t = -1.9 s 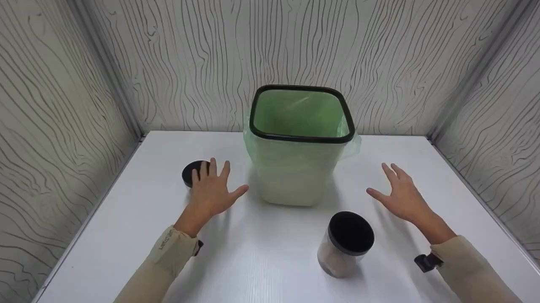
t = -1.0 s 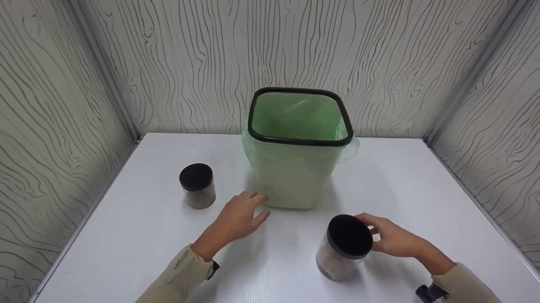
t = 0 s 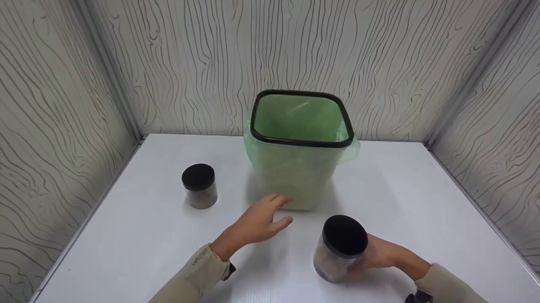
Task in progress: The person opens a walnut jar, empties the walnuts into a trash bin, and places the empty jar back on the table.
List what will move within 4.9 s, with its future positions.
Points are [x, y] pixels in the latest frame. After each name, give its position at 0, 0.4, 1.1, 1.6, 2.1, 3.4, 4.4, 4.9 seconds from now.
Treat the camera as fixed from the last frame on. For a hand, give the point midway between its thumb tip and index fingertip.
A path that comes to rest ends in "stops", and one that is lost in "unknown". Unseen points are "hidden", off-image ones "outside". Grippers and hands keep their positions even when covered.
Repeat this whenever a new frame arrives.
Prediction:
large clear plastic jar: [337, 256] [332, 254] [324, 238] [322, 236] [320, 234] stops
black round jar lid: [345, 236] [329, 233] [310, 219] [302, 221] [299, 217] [298, 216] [297, 212] [296, 218]
bunch of brown walnuts: [333, 265] [332, 265] [331, 244] [328, 241] [325, 240] stops
left hand: [299, 217] [306, 219] [314, 225] [316, 225] [314, 222] [315, 220] [312, 214] [313, 222]
right hand: [347, 260] [339, 257] [332, 243] [326, 242] stops

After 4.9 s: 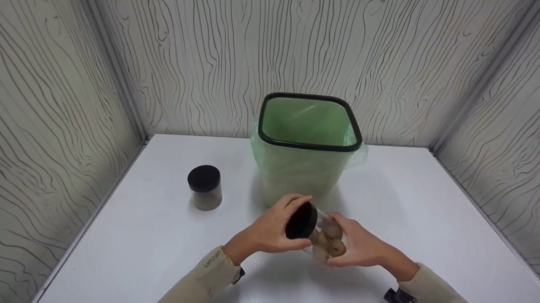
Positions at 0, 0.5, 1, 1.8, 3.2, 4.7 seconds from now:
left hand: [319, 226] [317, 220] [314, 215] [309, 213] [316, 228] [319, 235]

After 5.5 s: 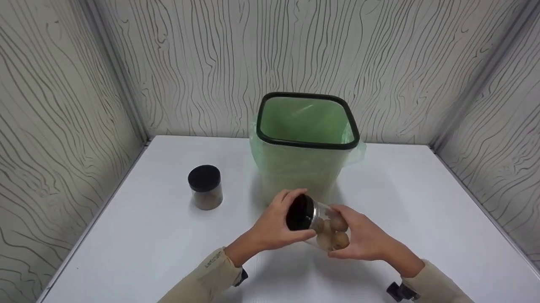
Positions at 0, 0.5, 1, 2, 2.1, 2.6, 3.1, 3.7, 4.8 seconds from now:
black round jar lid: [300, 213] [292, 212] [282, 217] [255, 218] [254, 218] [248, 222] [243, 225] stops
bunch of brown walnuts: [332, 233] [335, 230] [338, 228] stops
left hand: [318, 218] [311, 218] [299, 223] [270, 224] [269, 225] [263, 230] [260, 231] [260, 234] [261, 161]
right hand: [333, 238] [335, 234] [339, 232] stops

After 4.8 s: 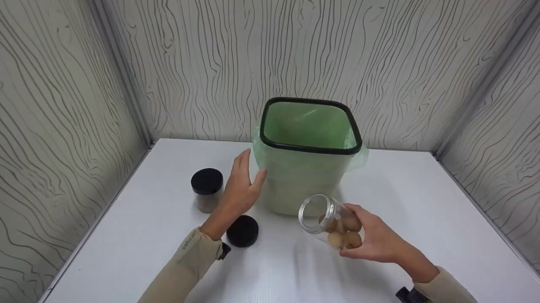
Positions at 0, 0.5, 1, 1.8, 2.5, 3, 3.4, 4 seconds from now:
large clear plastic jar: [330, 222] [334, 221] [338, 217] [374, 177] [387, 135] [383, 127] [381, 126] [378, 123]
bunch of brown walnuts: [343, 231] [348, 231] [352, 226] [384, 188] [398, 146] [395, 137] [392, 137] [389, 130]
left hand: [263, 165] [273, 138] unknown
right hand: [345, 235] [349, 235] [354, 230] [388, 195] [402, 154] [401, 143] [401, 141] [398, 134]

